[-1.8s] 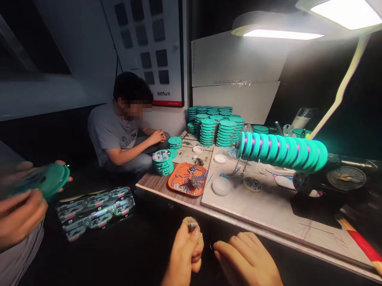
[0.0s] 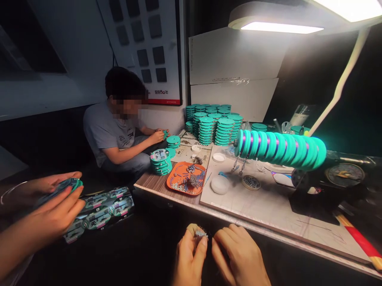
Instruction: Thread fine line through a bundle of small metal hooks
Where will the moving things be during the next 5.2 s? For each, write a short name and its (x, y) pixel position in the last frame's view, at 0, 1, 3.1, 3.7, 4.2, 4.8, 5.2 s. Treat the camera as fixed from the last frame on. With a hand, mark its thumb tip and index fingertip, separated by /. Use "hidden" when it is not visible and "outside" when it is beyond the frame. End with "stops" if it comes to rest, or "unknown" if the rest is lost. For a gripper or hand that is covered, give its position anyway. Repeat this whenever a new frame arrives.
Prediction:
right hand: (219, 238)/(221, 255) (229, 244)/(227, 254) unknown

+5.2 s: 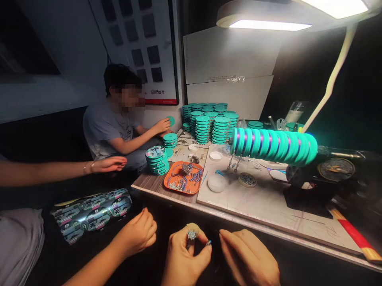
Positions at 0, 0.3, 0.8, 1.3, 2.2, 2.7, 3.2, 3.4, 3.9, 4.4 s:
small bundle of pale metal hooks: (192, 234) (192, 235) (190, 234) (188, 232) (202, 246) (184, 229) (194, 228) (193, 231) stops
fine fishing line: hidden hidden hidden hidden hidden hidden (210, 248) (209, 247) (213, 231) (208, 229)
left hand: (150, 239)/(153, 232) (174, 256)/(175, 256) (207, 244)/(205, 245) (205, 241)/(203, 242) (205, 242)/(212, 249) (204, 234)/(198, 244) (200, 228)/(202, 231) (201, 227)/(200, 241) (206, 234)/(203, 241) (209, 234)/(203, 242)
right hand: (223, 242)/(220, 238) (223, 243)/(220, 237) (224, 242)/(220, 237) (221, 242)/(217, 238) (218, 243)/(210, 240) (227, 238)/(215, 227) (223, 244)/(218, 248) (219, 246)/(215, 249) (221, 237)/(218, 235) (217, 238)/(214, 238)

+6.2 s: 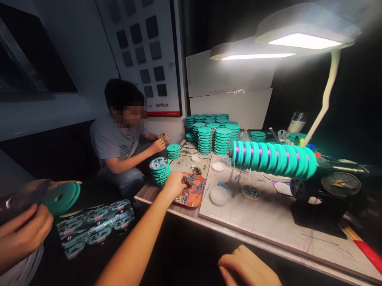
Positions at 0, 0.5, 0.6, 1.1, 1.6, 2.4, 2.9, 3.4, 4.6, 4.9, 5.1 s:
bushy bundle of grey hooks: (189, 180) (197, 213) (198, 217) (191, 227) (193, 242) (191, 243) stops
left hand: (188, 180)/(185, 180) (203, 218)/(200, 220) (206, 225)/(202, 230) (203, 229)/(195, 240) (208, 244)/(200, 247) (205, 245)/(199, 254) (207, 246)/(200, 248) (205, 244)/(199, 251) (205, 246)/(199, 248) (205, 246)/(199, 259) (204, 245)/(198, 253)

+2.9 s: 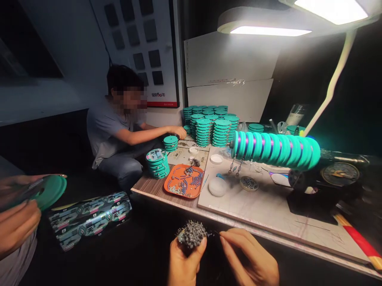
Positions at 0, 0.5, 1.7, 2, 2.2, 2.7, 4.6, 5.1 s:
bushy bundle of grey hooks: (192, 235) (190, 234) (191, 235) (190, 236) (190, 236) (187, 242) (188, 186) (188, 186)
fine fishing line: (215, 234) (215, 232) (216, 234) (215, 234) (215, 234) (214, 235) hidden (226, 231)
left hand: (207, 236)/(200, 238) (205, 235)/(198, 241) (205, 236)/(198, 238) (205, 237)/(199, 248) (204, 235)/(198, 243) (205, 239)/(189, 235) (199, 164)/(197, 164) (211, 235)/(206, 231)

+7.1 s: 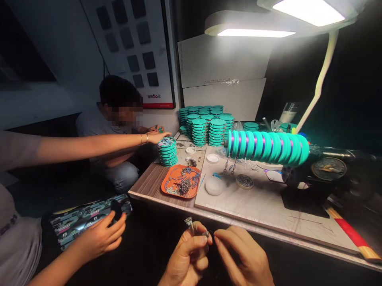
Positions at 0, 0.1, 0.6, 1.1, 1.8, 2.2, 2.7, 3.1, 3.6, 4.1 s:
small bundle of pale metal hooks: (189, 222) (189, 223) (184, 224) (190, 230) (184, 229) hidden hidden hidden hidden hidden
larger bushy bundle of grey hooks: (192, 162) (192, 162) (192, 162) (192, 162) (192, 162) (192, 162) (189, 156) (192, 223) (186, 231) (189, 241)
fine fishing line: (213, 234) (212, 233) hidden hidden hidden hidden (223, 228) (221, 233) (217, 235) (218, 236)
left hand: (207, 238)/(203, 231) (208, 238)/(203, 232) (209, 240)/(202, 235) (216, 247)/(212, 235) (206, 242)/(205, 249) (185, 166)/(185, 169) (188, 161)/(192, 167) (205, 224)/(200, 233) (206, 230)/(198, 238) (201, 246)/(194, 238)
right hand: (221, 242)/(215, 241) (221, 241)/(215, 240) (222, 242)/(214, 239) (218, 241)/(213, 241) (222, 240)/(215, 233) (223, 238)/(226, 246) (228, 236)/(229, 243) (228, 239)/(227, 244) (226, 243)/(227, 250) (226, 244)/(227, 249)

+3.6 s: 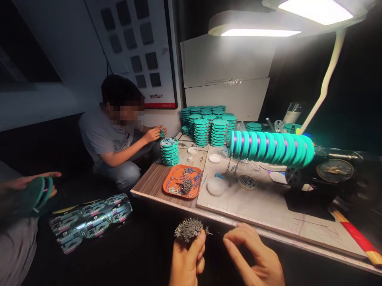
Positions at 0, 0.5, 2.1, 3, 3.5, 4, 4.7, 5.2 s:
small bundle of pale metal hooks: hidden hidden hidden hidden hidden (180, 228) (189, 197) (199, 233)
larger bushy bundle of grey hooks: (189, 230) (191, 240) (191, 240) (193, 242) (190, 247) (198, 231) (193, 175) (193, 175)
fine fishing line: (220, 235) (221, 237) (214, 246) (215, 242) (214, 243) (215, 238) (222, 231) (221, 234)
left hand: (208, 230)/(200, 238) (203, 246)/(196, 238) (203, 243)/(192, 236) (205, 246)/(194, 238) (208, 244)/(198, 241) (195, 233)/(189, 219) (195, 196)/(196, 203) (214, 238)/(209, 246)
right hand: (228, 243)/(229, 250) (229, 244)/(229, 250) (224, 246)/(217, 243) (223, 245)/(218, 247) (221, 247)/(217, 250) (222, 250)/(221, 255) (229, 239)/(227, 244) (230, 243)/(227, 243)

